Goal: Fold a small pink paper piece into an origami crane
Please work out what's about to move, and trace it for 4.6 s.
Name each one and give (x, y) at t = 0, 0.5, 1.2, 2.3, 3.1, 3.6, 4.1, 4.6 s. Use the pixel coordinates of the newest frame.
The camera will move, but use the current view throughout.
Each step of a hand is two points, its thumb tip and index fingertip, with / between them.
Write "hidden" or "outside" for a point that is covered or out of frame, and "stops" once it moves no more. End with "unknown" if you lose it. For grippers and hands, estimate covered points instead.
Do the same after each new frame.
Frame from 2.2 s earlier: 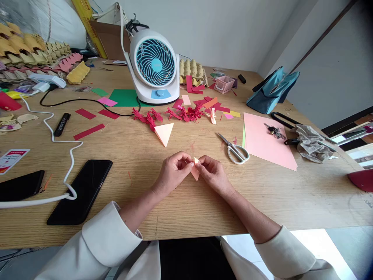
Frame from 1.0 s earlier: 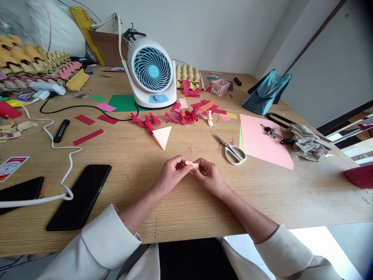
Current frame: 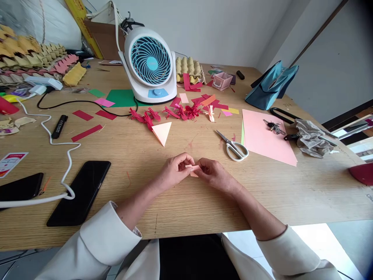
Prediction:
left hand: (197, 167)/(193, 168) (194, 174)/(189, 173) (190, 172)/(188, 173) (186, 174)/(187, 176) (185, 173)/(183, 176) (185, 173)/(183, 175) (182, 180)/(188, 178) (181, 183)/(189, 180)
right hand: (195, 170)/(201, 175) (194, 172)/(198, 174) (194, 174)/(194, 174) (193, 175)/(193, 177) (193, 174)/(194, 177) (194, 174)/(194, 176) (193, 173)/(195, 176) (201, 172)/(197, 174)

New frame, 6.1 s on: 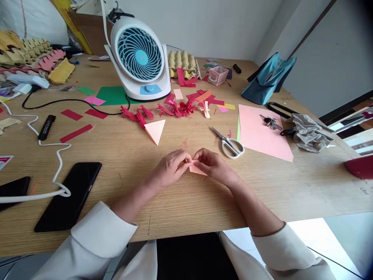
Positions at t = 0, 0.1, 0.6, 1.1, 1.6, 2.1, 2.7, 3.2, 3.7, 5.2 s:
small folded pink paper: (196, 168) (194, 167) (190, 166) (190, 165) (190, 166) (190, 166) (189, 166) (188, 167) (188, 169) (188, 161)
left hand: (191, 161)/(190, 164) (188, 161)/(189, 163) (184, 158)/(186, 157) (184, 159)/(188, 159) (183, 159)/(186, 162) (182, 160)/(186, 161) (182, 160)/(185, 163) (183, 159)/(183, 163) (186, 160)/(186, 161) (189, 160)/(185, 163)
right hand: (194, 162)/(196, 163) (192, 162)/(194, 161) (192, 163)/(193, 161) (191, 161)/(194, 162) (192, 161)/(192, 163) (191, 162)/(192, 164) (191, 163)/(191, 165) (190, 165)/(191, 166) (185, 166)/(186, 164) (186, 163)/(189, 166)

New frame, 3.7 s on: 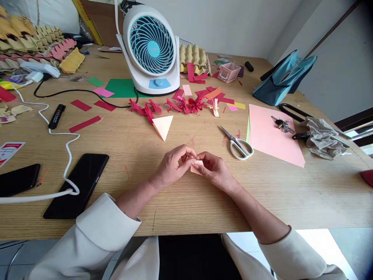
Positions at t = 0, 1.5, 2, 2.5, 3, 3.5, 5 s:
small folded pink paper: (196, 167) (196, 159) (195, 160) (194, 162) (194, 165) (193, 165) (195, 159)
left hand: (194, 158)/(194, 159) (197, 158)/(192, 160) (197, 158)/(191, 161) (197, 158)/(189, 162) (195, 156)/(188, 163) (194, 155)/(186, 163) (197, 155)/(191, 162)
right hand: (193, 164)/(194, 162) (195, 161)/(197, 165) (192, 163)/(196, 167) (191, 163)/(197, 169) (190, 164)/(198, 172) (189, 165)/(197, 171) (191, 162)/(197, 167)

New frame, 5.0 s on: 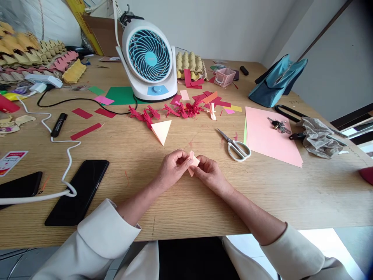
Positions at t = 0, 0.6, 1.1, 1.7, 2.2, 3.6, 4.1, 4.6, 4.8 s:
small folded pink paper: (193, 163) (191, 161) (192, 166) (195, 170) (189, 162) (193, 160) (190, 165) (191, 167) (192, 168)
left hand: (194, 158)/(189, 165) (194, 159)/(185, 165) (197, 162)/(187, 170) (198, 168)/(187, 173) (191, 156)/(186, 161) (192, 158)/(190, 164) stops
right hand: (189, 166)/(195, 171) (187, 169)/(193, 172) (195, 161)/(196, 162) (199, 158)/(199, 166) (192, 165)/(192, 164) (197, 158)/(199, 156) (192, 163)/(196, 166) stops

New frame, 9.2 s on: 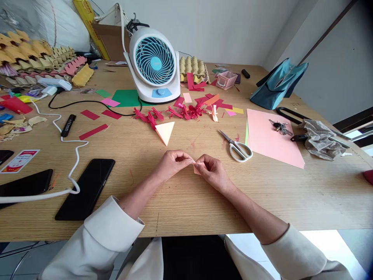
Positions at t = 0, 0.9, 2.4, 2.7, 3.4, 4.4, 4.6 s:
small folded pink paper: (198, 168) (198, 166) (195, 164) (195, 159) (198, 161) (194, 168) (194, 166)
left hand: (194, 160)/(193, 164) (194, 157)/(192, 163) (191, 155)/(188, 161) (192, 153)/(190, 158) (197, 160)/(193, 168) stops
right hand: (194, 164)/(198, 170) (196, 162)/(199, 168) (195, 161)/(197, 166) (197, 159)/(201, 165) (197, 158)/(200, 162) stops

